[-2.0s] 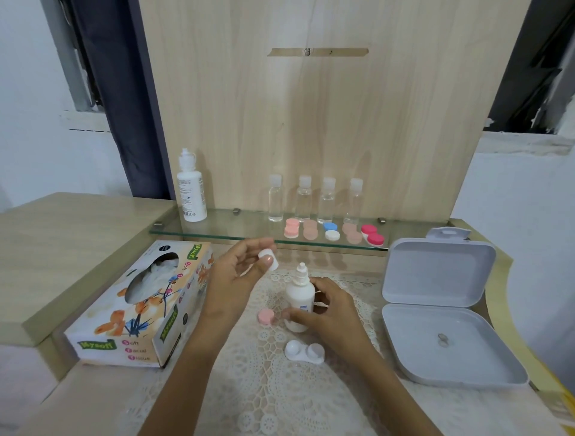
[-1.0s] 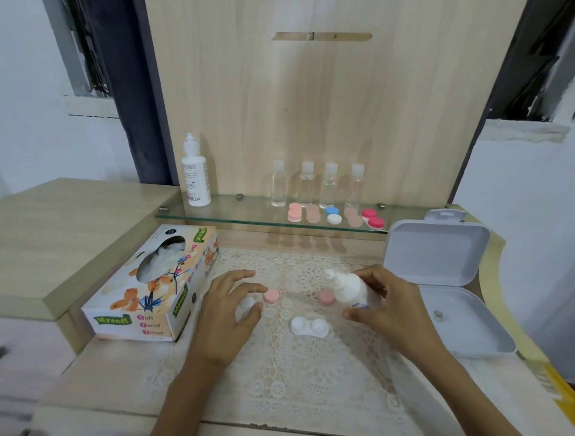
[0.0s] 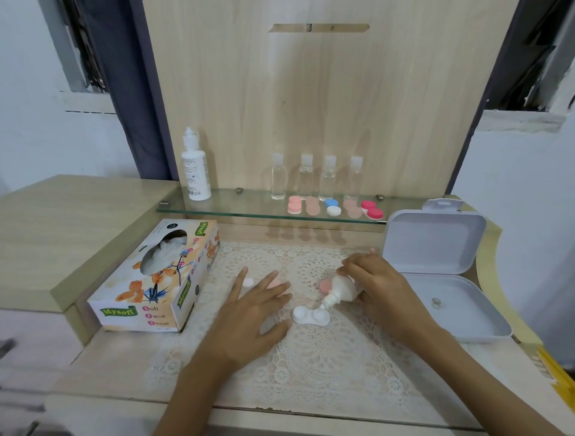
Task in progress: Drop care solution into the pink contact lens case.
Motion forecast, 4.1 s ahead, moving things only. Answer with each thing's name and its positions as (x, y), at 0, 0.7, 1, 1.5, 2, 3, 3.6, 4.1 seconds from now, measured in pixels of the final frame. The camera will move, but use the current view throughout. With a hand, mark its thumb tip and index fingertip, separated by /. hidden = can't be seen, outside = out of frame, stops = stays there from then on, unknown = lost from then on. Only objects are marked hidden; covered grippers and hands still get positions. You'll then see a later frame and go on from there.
small white solution bottle: (343, 289) (344, 286) (345, 287) (346, 289) (335, 285) (329, 287) (335, 286) (346, 286)
left hand: (290, 318)/(292, 292) (289, 318)/(282, 277) (289, 317)/(282, 277) (297, 314)/(299, 294) (298, 315)/(300, 305) stops
right hand: (350, 301)/(343, 276) (362, 292)/(343, 270) (359, 295)/(342, 272) (352, 304)/(344, 275) (347, 298)/(334, 270) (349, 297)/(329, 271) (347, 301)/(335, 271) (357, 291)/(345, 272)

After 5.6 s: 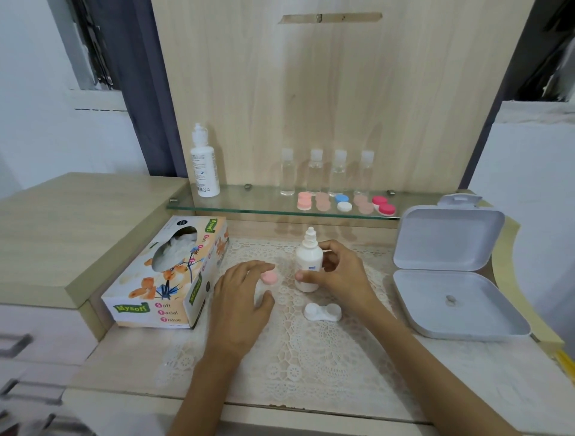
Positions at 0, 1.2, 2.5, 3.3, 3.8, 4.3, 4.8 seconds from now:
small white solution bottle: (308, 263) (297, 260) (240, 268) stops
white bottle cap: hidden (300, 219) (238, 233) stops
pink lens case lid: (269, 277) (269, 277) (269, 277) (269, 277) (289, 291) (313, 307) (314, 310)
left hand: (266, 294)/(274, 265) (304, 221)/(306, 208) (252, 335)/(245, 315) (271, 313)/(276, 299) (273, 273)/(279, 272) (319, 311)/(329, 291) (311, 314)/(333, 299)
right hand: (294, 277)/(310, 254) (284, 272)/(299, 250) (226, 285)/(245, 257) (327, 325)/(329, 290) (328, 321)/(329, 304) stops

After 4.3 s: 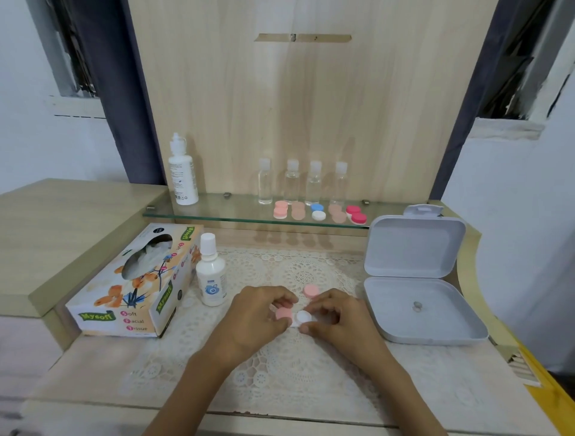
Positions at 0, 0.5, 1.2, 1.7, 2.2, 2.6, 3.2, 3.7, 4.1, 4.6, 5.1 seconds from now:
pink lens case lid: (312, 290) (312, 290) (312, 290) (312, 290) (312, 290) (312, 291) (303, 318) stops
left hand: (290, 318)/(300, 297) (281, 321)/(303, 306) (298, 328)/(294, 300) (287, 323)/(293, 300) (290, 323)/(292, 308) stops
right hand: (297, 326)/(300, 310) (298, 326)/(300, 311) (297, 325)/(300, 309) (297, 325)/(299, 308) (298, 328)/(300, 310) (306, 292)/(305, 284) (300, 320)/(289, 311) (286, 326)/(293, 298) (283, 328)/(298, 300) (289, 321)/(300, 310) (291, 322)/(296, 312)

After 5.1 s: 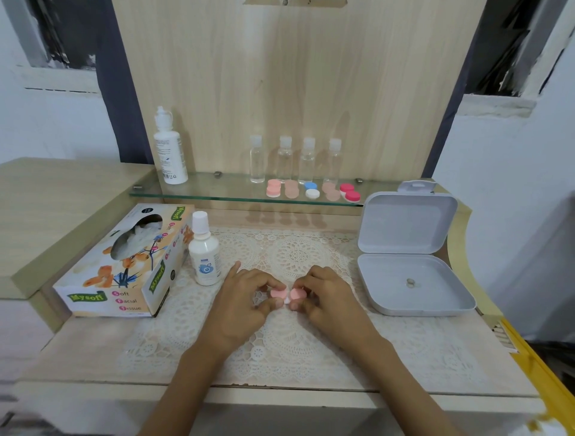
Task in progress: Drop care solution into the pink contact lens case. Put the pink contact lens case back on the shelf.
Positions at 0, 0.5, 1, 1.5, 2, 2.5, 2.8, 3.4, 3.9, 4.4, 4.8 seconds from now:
white contact lens case base: (288, 298) (288, 299) (287, 294) (277, 245) (252, 185) (257, 191) stops
pink lens case lid: (279, 293) (279, 293) (281, 284) (273, 236) (253, 177) (258, 182) stops
pink lens case lid: (298, 293) (298, 294) (296, 296) (280, 246) (252, 185) (256, 189) stops
white contact lens case base: (273, 191) (273, 191) (273, 191) (273, 191) (273, 190) (274, 189) (274, 189) (288, 229) (293, 289) stops
pink lens case lid: (274, 183) (274, 183) (274, 183) (274, 183) hidden hidden hidden (280, 221) (284, 284) stops
pink lens case lid: (273, 189) (273, 189) (273, 189) (273, 189) (273, 188) (274, 186) (274, 186) (295, 228) (302, 285) stops
left hand: (285, 297)/(287, 286) (285, 297)/(287, 287) (267, 319)/(255, 274) (259, 328)/(254, 273) (265, 309)/(256, 316) (263, 308)/(252, 311) (263, 307)/(252, 311) (268, 306)/(258, 293) (271, 319)/(257, 279) (288, 277)/(292, 259) (293, 280)/(284, 272)
right hand: (286, 298)/(291, 289) (286, 300)/(290, 288) (292, 303)/(294, 294) (274, 255)/(285, 250) (249, 186)/(260, 184) (249, 189)/(268, 180) (267, 186)/(274, 179) (293, 230)/(290, 215) (308, 291)/(296, 279) (305, 287)/(292, 278) (303, 289)/(292, 278)

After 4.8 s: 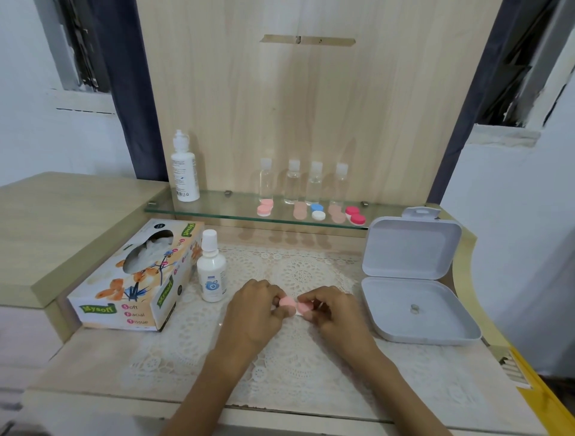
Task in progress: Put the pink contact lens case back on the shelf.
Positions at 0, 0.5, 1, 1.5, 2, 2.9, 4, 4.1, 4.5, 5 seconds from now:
pink lens case lid: (287, 303) (286, 303) (280, 294) (273, 299) stops
pink lens case lid: (305, 307) (303, 307) (304, 307) (304, 307) (305, 305) (305, 305) (313, 296) (321, 294) hidden hidden
left hand: (297, 301)/(288, 292) (293, 305)/(291, 287) (284, 299)/(283, 286) (288, 309)/(288, 292) (288, 308)/(288, 296) (289, 309)/(288, 295) (289, 309)/(288, 296) (290, 309)/(288, 295) (289, 310)/(288, 292) (284, 319)/(266, 270)
right hand: (307, 310)/(296, 299) (306, 309)/(295, 299) (306, 311)/(295, 298) (302, 310)/(293, 299) (290, 311)/(303, 301) (287, 308)/(301, 279) (312, 299)/(305, 278) (318, 298)/(312, 282) (303, 306)/(301, 294) (304, 304)/(301, 294)

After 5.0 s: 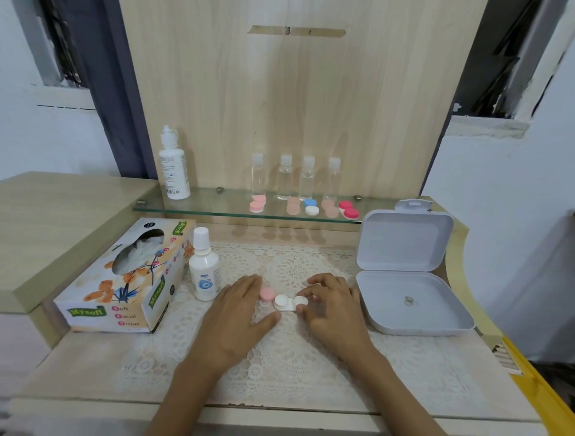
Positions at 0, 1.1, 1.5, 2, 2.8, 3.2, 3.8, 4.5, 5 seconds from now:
white contact lens case base: (291, 303) (330, 281) (401, 280) (407, 285) (394, 274) (319, 288) (295, 308) stops
left hand: (279, 316)/(260, 266) (275, 316)/(255, 272) (276, 317)/(255, 272) (276, 315)/(255, 272) (275, 314)/(255, 273) (275, 319)/(255, 274) (259, 313)/(253, 271) stops
right hand: (299, 300)/(296, 290) (332, 286)/(338, 279) (409, 297)/(411, 280) (420, 289)/(409, 279) (399, 280)/(403, 275) (325, 291)/(328, 286) (300, 311)/(302, 294) (299, 311)/(302, 297) (318, 311)/(314, 294)

